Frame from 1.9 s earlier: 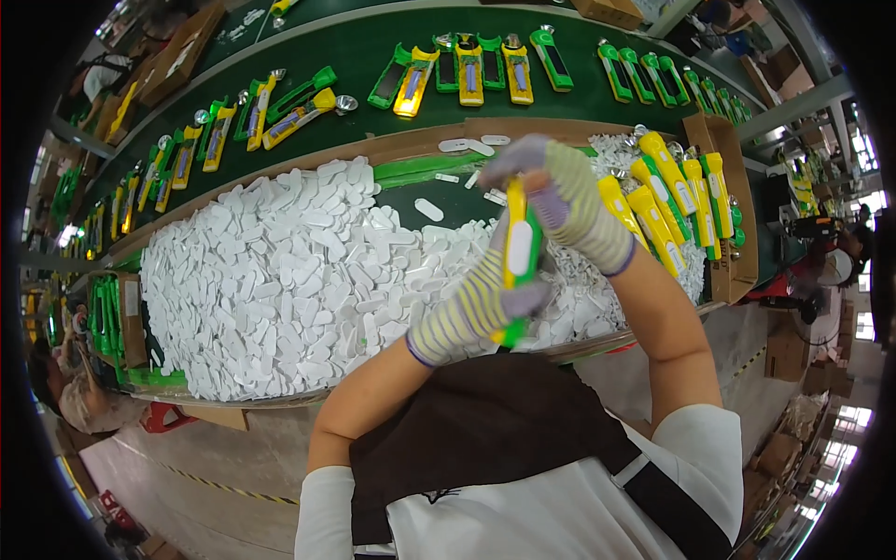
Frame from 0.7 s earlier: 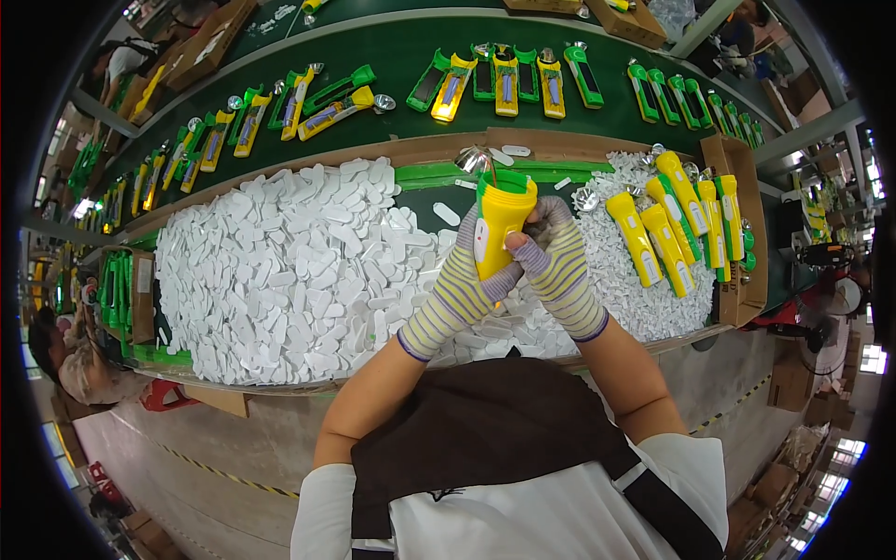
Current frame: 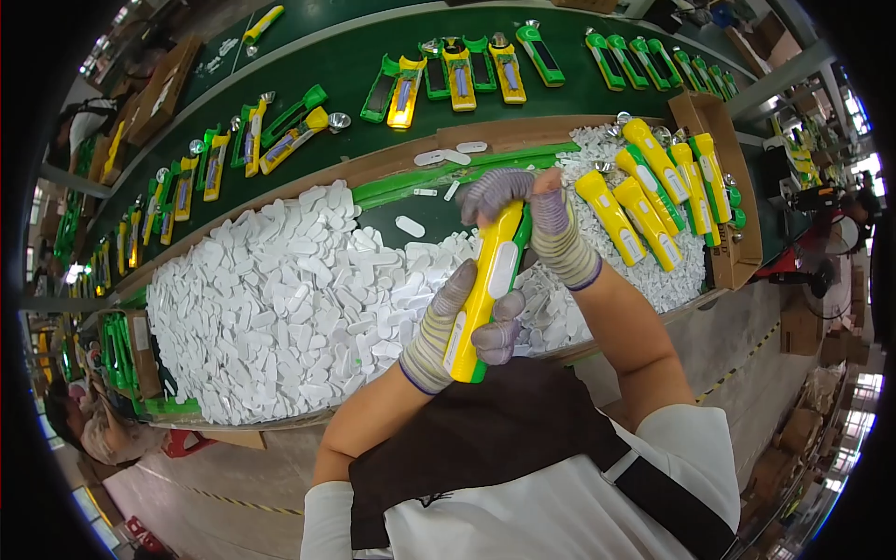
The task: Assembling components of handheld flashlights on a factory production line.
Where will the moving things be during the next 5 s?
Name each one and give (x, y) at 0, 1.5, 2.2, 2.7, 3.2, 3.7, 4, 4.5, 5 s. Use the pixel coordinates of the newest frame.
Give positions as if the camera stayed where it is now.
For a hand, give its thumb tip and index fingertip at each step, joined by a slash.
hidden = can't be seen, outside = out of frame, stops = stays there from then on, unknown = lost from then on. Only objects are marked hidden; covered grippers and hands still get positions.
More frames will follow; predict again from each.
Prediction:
yellow and green flashlight: (489, 287) (513, 46) stops
yellow and green flashlight: (505, 73) (559, 66) (339, 279) (370, 262) (383, 247) (390, 225) (389, 252) (389, 238) (387, 236)
white oval plastic cover: hidden hidden hidden (394, 229) (414, 215) (398, 253) (393, 244) (384, 231) (384, 236)
left hand: (458, 257)/(506, 268) (550, 84)/(556, 77) (305, 269)/(351, 257) (384, 250)/(390, 234) (404, 247)/(404, 223) (425, 253)/(388, 205) (379, 232)/(409, 225) (364, 236)/(406, 218) (400, 238)/(410, 218)
right hand: (558, 176)/(486, 224) (564, 87)/(560, 54) (415, 230)/(423, 218) (403, 227)/(395, 191) (418, 225)/(408, 173) (397, 244)/(388, 169) (436, 266)/(446, 232) (421, 281)/(422, 235) (429, 277)/(425, 243)

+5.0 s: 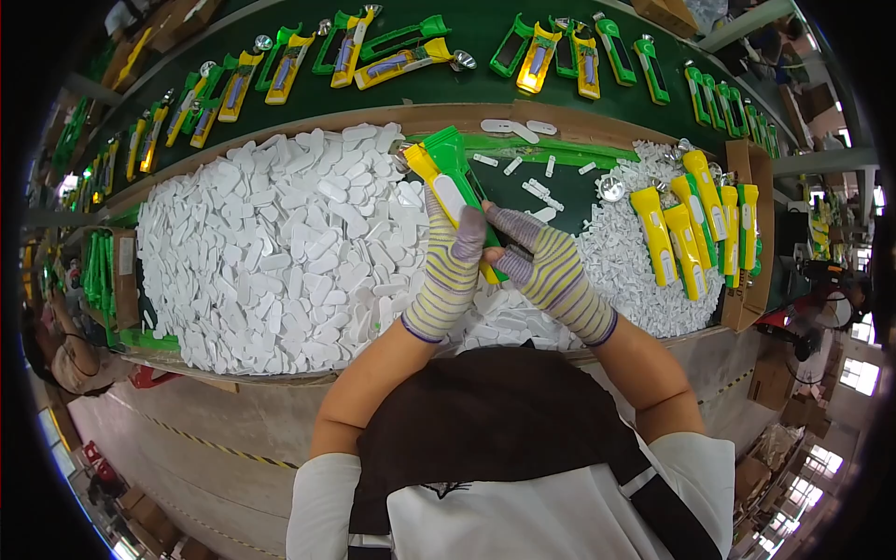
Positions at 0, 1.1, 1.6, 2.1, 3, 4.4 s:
yellow and green flashlight: (456, 200) (507, 204) (518, 200) (521, 184) (498, 8) (548, 25)
yellow and green flashlight: (584, 64) (584, 64) (584, 64) (584, 64) (595, 76) (363, 237)
white oval plastic cover: (449, 199) (497, 193) (507, 200) (513, 178) hidden hidden
left hand: (473, 206)/(477, 186) (546, 221)/(527, 175) (549, 232)/(530, 168) (561, 201)/(540, 147) (531, 21)/outside (329, 228)/(371, 224)
right hand: (492, 254)/(489, 216) (569, 199)/(564, 192) (540, 201)/(556, 188) (543, 177)/(559, 168) (595, 75)/(628, 73) (414, 160)/(405, 148)

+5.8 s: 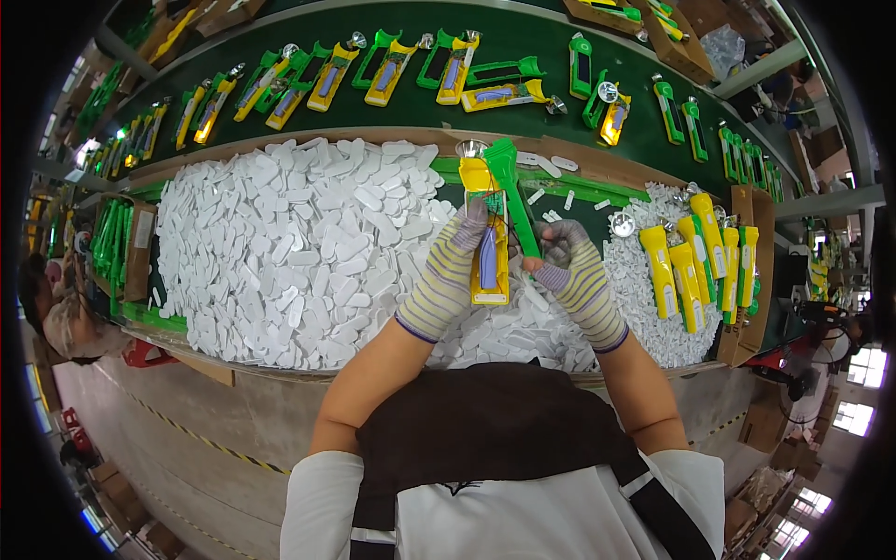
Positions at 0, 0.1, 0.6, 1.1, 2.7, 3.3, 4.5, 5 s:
yellow and green flashlight: (491, 227) (493, 223) (508, 225) (573, 226) (536, 35) (555, 50) stops
yellow and green flashlight: (612, 116) (612, 116) (612, 116) (612, 116) (629, 132) (606, 185) (520, 295) (443, 264)
white oval plastic cover: hidden hidden (492, 217) (562, 212) hidden hidden hidden hidden
left hand: (479, 197)/(504, 205) (477, 198)/(497, 198) (538, 236)/(524, 205) (548, 224)/(561, 208) (530, 59)/(534, 38) (581, 163)/(613, 172) (505, 270)/(545, 267) (415, 242)/(450, 232)
right hand: (530, 260)/(545, 232) (522, 272)/(537, 235) (555, 229)/(554, 205) (589, 247)/(589, 239) (615, 119)/(636, 116) (605, 192)/(635, 145) (513, 232)/(518, 227) (457, 279)/(459, 270)

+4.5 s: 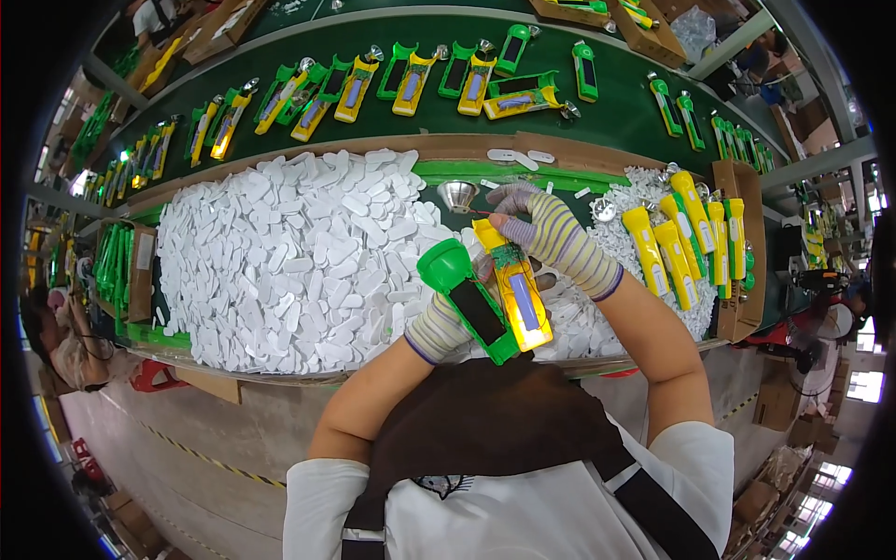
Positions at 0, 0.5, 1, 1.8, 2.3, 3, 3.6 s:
yellow and green flashlight: (507, 287) (431, 263) (397, 241) (452, 231) (464, 222) (489, 222) (496, 237)
white oval plastic cover: hidden hidden (427, 158) (441, 185) (454, 211) (498, 200) hidden
left hand: (488, 262)/(529, 258) (402, 244)/(435, 233) (394, 222)/(403, 213) (430, 209)/(456, 210) (490, 224)/(474, 196) (479, 214)/(505, 208) (521, 248)/(512, 216)
right hand: (493, 226)/(499, 222) (443, 273)/(445, 267) (431, 161)/(434, 162) (488, 257)/(502, 232) (513, 219)/(511, 192) (570, 274)/(567, 258) (550, 252)/(544, 243)

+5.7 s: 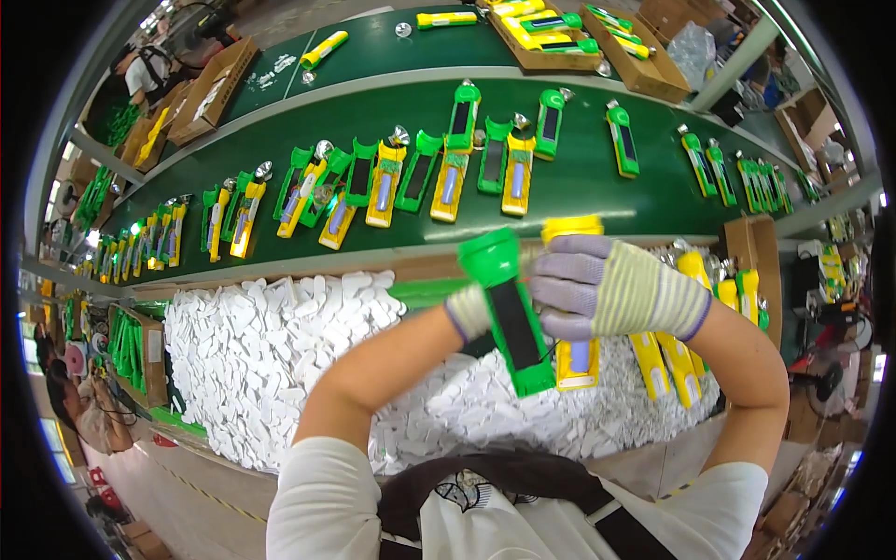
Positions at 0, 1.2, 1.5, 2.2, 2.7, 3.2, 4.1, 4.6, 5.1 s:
yellow and green flashlight: (560, 305) (455, 377) (451, 380) (489, 351) (482, 363) (474, 351) (496, 382) (457, 351) (448, 357)
white oval plastic cover: hidden hidden hidden (481, 375) (475, 360) (469, 345) (499, 372) (476, 341) hidden
left hand: (553, 251)/(570, 252) (417, 374)/(454, 360) (435, 378)/(458, 363) (503, 384)/(483, 327) (467, 359)/(495, 346) (448, 363)/(475, 324) (483, 395)/(511, 357) (460, 357)/(476, 349) (474, 374)/(488, 366)
right hand: (567, 315)/(554, 316) (512, 372)/(505, 364) (538, 343)/(536, 337) (481, 379)/(491, 307) (514, 396)/(528, 366) (487, 411)/(502, 357) (575, 335)/(563, 335) (536, 351)/(540, 342) (532, 328)/(533, 317)

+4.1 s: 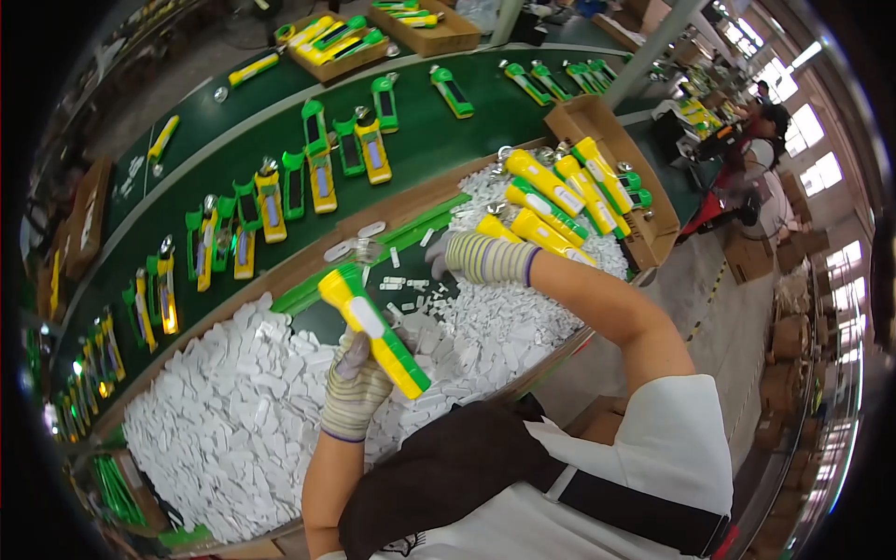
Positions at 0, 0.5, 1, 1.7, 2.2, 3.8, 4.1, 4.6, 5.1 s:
yellow and green flashlight: (375, 332) (340, 328) (328, 333) (333, 337) (387, 319) (240, 173) stops
yellow and green flashlight: (371, 150) (371, 150) (371, 150) (371, 150) (371, 150) (351, 152) (324, 299) (305, 403) (298, 397)
white oval plastic cover: (367, 318) (345, 306) hidden hidden hidden hidden hidden hidden hidden
left hand: (357, 340)/(376, 304) (335, 324)/(353, 316) (351, 332)/(365, 323) (352, 331)/(371, 316) (414, 335)/(382, 285) (322, 173)/(327, 162) (312, 296)/(337, 265) (275, 410)/(297, 378) (268, 394)/(294, 367)
right hand: (446, 271)/(435, 276) (425, 305)/(426, 296) (409, 286)/(407, 276) (385, 293)/(384, 285) (397, 314)/(394, 312) (373, 172)/(379, 118) (339, 323)/(326, 257) (367, 333)/(362, 325) (382, 371)/(363, 354)

